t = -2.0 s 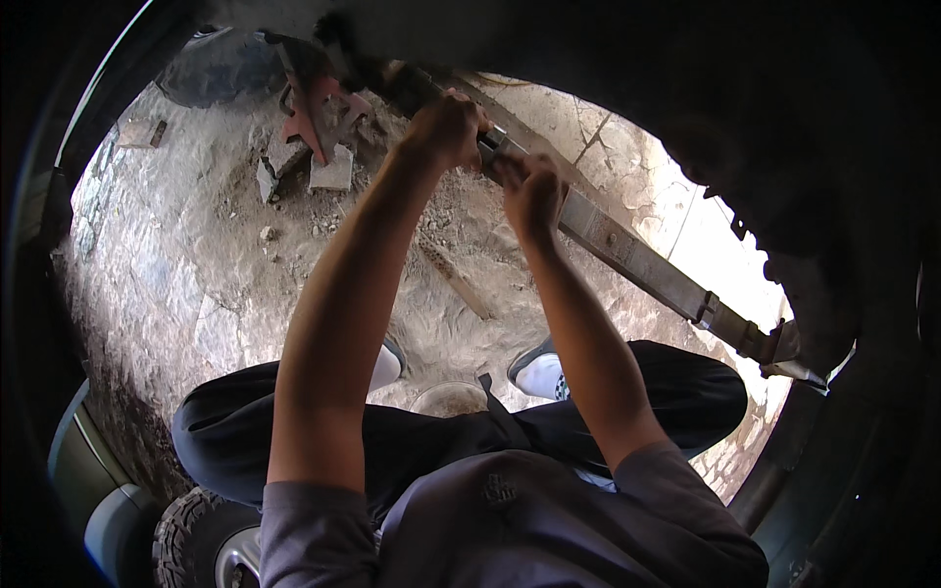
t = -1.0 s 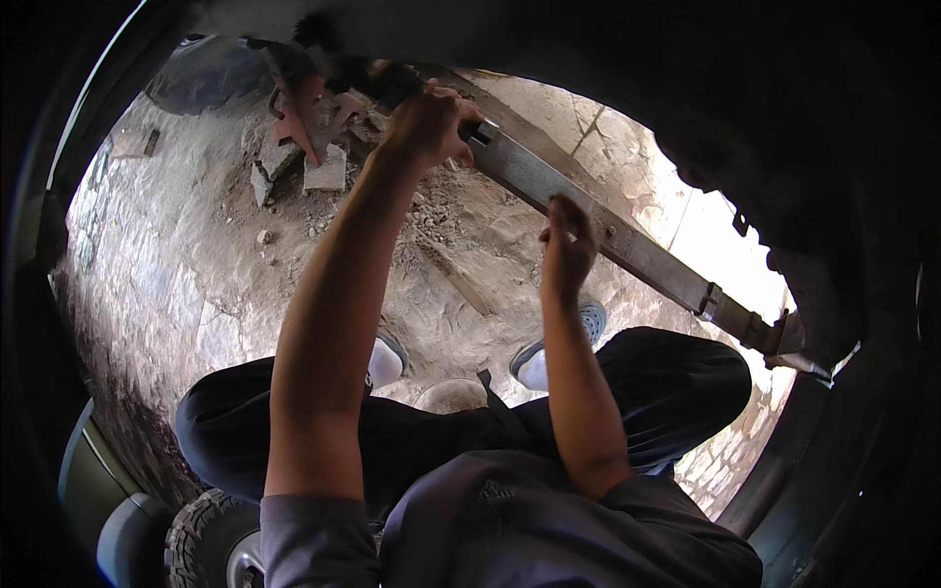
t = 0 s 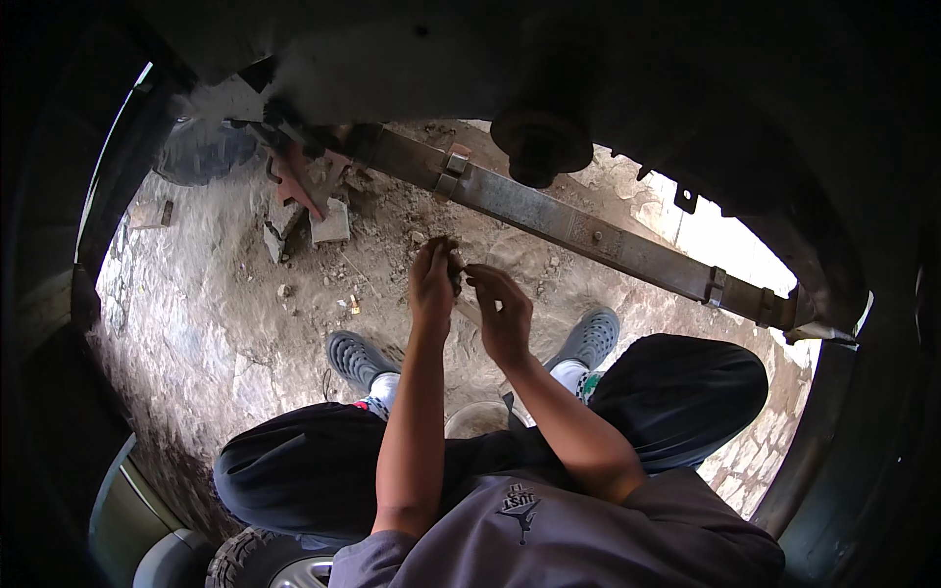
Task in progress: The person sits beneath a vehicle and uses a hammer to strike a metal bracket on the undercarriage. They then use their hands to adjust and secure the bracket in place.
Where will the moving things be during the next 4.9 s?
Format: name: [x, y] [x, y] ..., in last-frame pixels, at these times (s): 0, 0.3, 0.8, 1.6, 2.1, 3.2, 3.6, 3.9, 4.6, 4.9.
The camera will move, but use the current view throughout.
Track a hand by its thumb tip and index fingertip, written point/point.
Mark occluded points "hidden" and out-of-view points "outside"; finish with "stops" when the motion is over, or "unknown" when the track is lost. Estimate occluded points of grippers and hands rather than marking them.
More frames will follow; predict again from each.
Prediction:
small reddish-brown sandpaper piece: [454, 272] [468, 211] [466, 215] [473, 212] [481, 206] [471, 212] [483, 206] [468, 207] [458, 208] [472, 215]
left hand: [442, 243]/[457, 244] [467, 194]/[452, 214] [469, 188]/[450, 208] [473, 186]/[413, 199] [477, 180]/[430, 187] [473, 185]/[400, 213] [477, 181]/[403, 204] [466, 175]/[402, 200] [466, 177]/[423, 176] [475, 183]/[418, 191]
right hand: [481, 286]/[470, 270] [500, 269]/[489, 260] [486, 268]/[477, 259] [518, 259]/[511, 245] [542, 257]/[537, 241] [527, 257]/[526, 235] [536, 257]/[539, 235] [541, 247]/[549, 224] [545, 258]/[554, 226] [545, 257]/[554, 228]

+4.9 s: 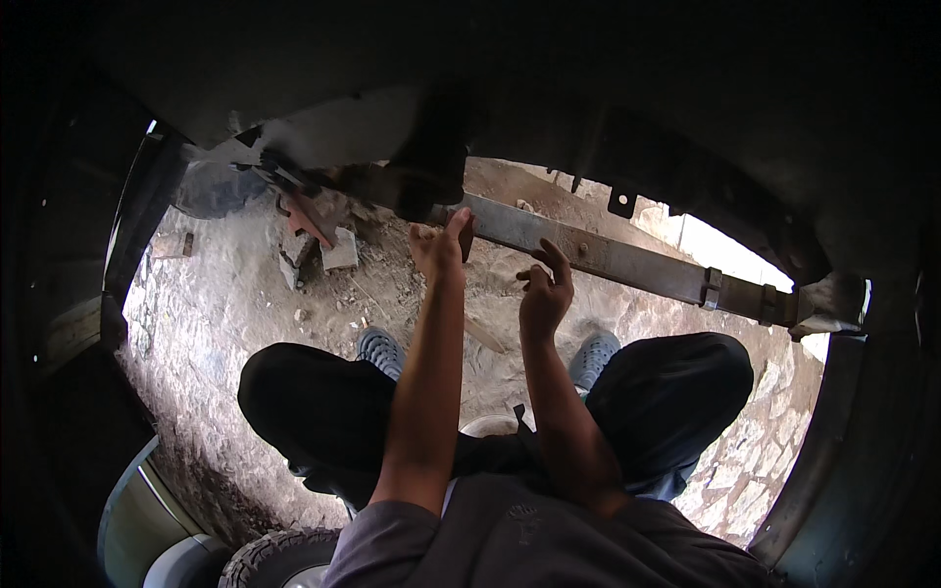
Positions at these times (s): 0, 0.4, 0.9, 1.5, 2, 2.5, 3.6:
small reddish-brown sandpaper piece: [466, 237] [466, 230] [473, 235] [481, 226] [472, 221] [473, 220] [482, 269]
left hand: [465, 206]/[416, 217] [465, 205]/[413, 220] [467, 207]/[421, 225] [473, 200]/[434, 212] [470, 192]/[441, 200] [463, 197]/[448, 202] [465, 260]/[469, 261]
right hand: [535, 272]/[542, 243] [516, 267]/[525, 238] [514, 263]/[523, 234] [516, 263]/[524, 236] [505, 268]/[510, 242] [499, 270]/[503, 246] [486, 272]/[493, 261]

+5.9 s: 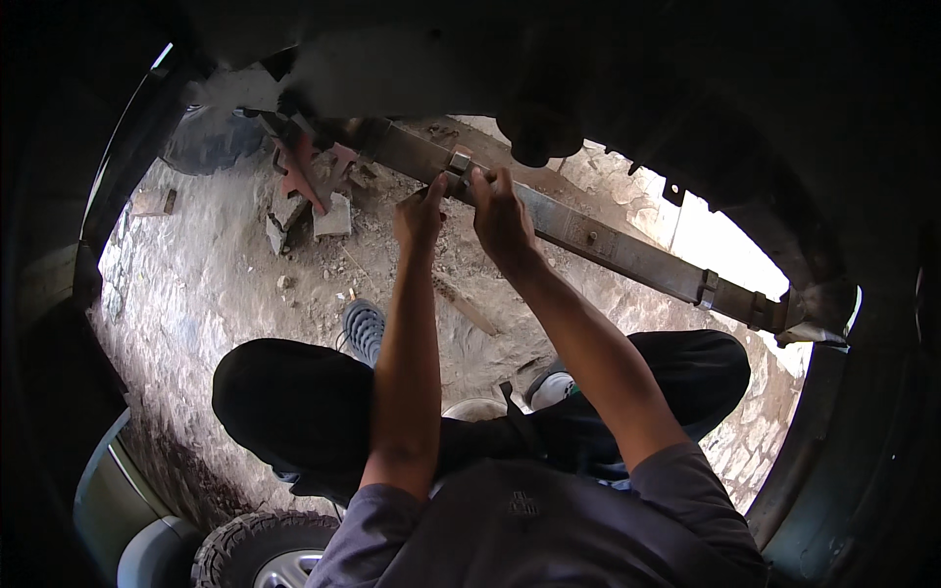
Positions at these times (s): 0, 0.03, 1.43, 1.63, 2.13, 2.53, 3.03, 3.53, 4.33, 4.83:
small reddish-brown sandpaper piece: [473, 185] [472, 188] [475, 178] [477, 168] [477, 161] [475, 163] [471, 179] stops
right hand: [475, 196]/[474, 176] [474, 198]/[472, 179] [478, 196]/[468, 177] [483, 184]/[474, 166] [483, 177]/[471, 158] [480, 177]/[474, 164] [478, 188]/[470, 178] [483, 176]/[475, 167] [488, 175]/[474, 162] [484, 193]/[469, 178]

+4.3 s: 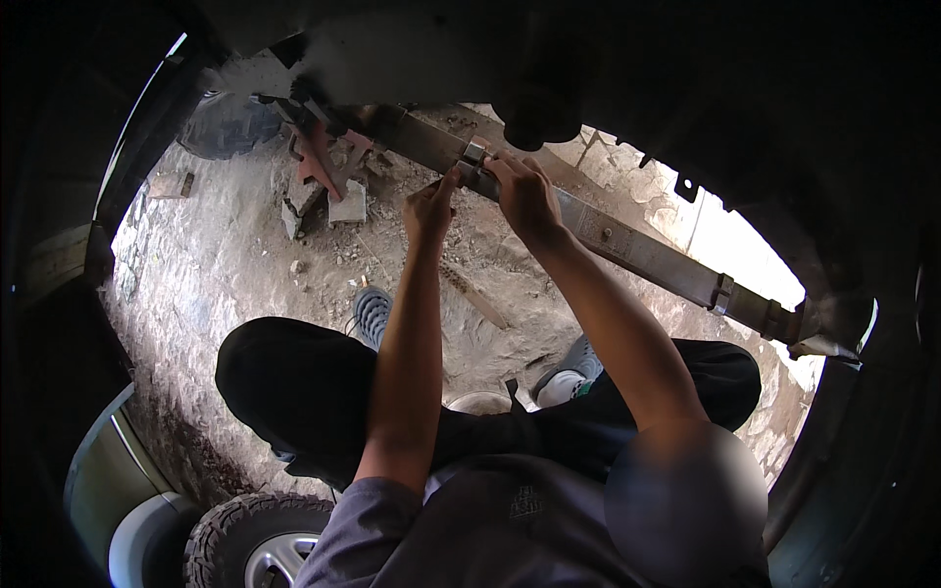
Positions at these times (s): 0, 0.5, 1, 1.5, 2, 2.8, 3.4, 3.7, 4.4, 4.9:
small reddish-brown sandpaper piece: [490, 166] [486, 172] [491, 169] [490, 166] [489, 183] [487, 168] [489, 179] [482, 187] [485, 185] [489, 172]
right hand: [502, 174]/[488, 160] [498, 192]/[483, 176] [503, 183]/[491, 173] [496, 175]/[491, 163] [490, 192]/[488, 182] [490, 173]/[487, 163] [496, 191]/[487, 179] [493, 195]/[483, 184] [493, 202]/[485, 194] [497, 186]/[488, 175]

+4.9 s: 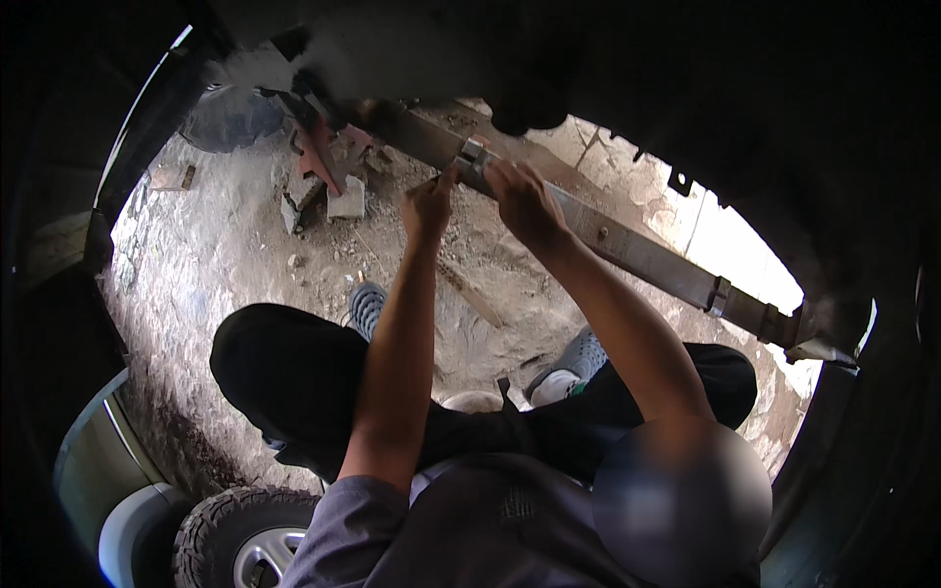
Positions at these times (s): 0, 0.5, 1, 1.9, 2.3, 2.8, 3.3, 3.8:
right hand: [497, 182]/[488, 171] [494, 183]/[488, 173] [493, 178]/[489, 174] [493, 171]/[491, 165] [489, 175]/[484, 164] [493, 175]/[488, 166] [483, 195]/[481, 191] [496, 177]/[492, 170]

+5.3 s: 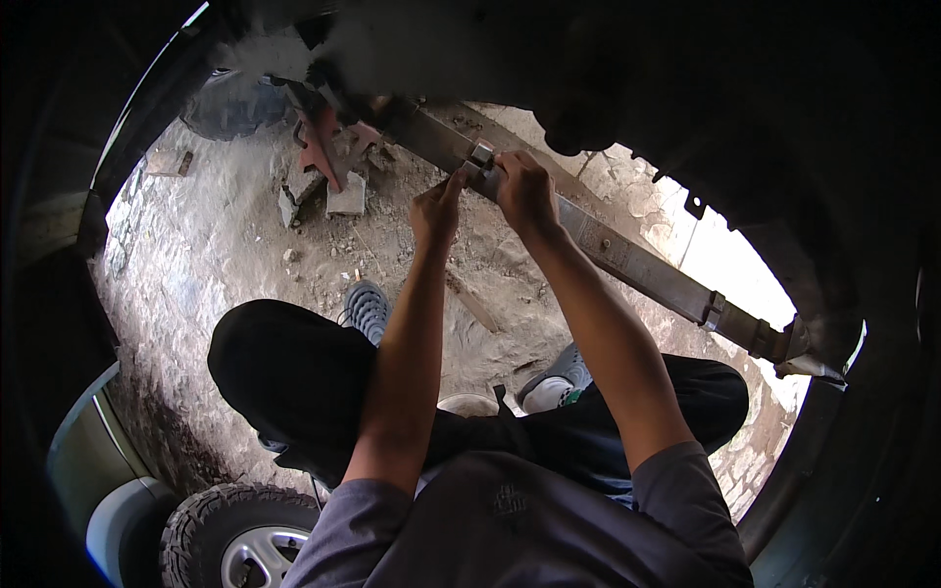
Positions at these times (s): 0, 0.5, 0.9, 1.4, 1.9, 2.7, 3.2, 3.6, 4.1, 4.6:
small reddish-brown sandpaper piece: [498, 162] [487, 189] [485, 188] [493, 173] [488, 184] [493, 169] [490, 193] [491, 192] [498, 169] [496, 193]
left hand: [461, 173]/[454, 180] [455, 174]/[450, 186] [454, 173]/[453, 197] [458, 170]/[456, 198] [454, 169]/[450, 198] [460, 171]/[456, 201] [461, 174]/[455, 188] [457, 173]/[453, 205] [463, 171]/[461, 195] [460, 173]/[454, 200]
right hand: [502, 170]/[497, 159] [492, 201]/[487, 189] [492, 198]/[486, 197] [496, 186]/[491, 176] [500, 193]/[490, 185] [500, 181]/[493, 175] [496, 202]/[489, 193] [498, 198]/[492, 188] [505, 176]/[499, 169] [500, 201]/[492, 192]

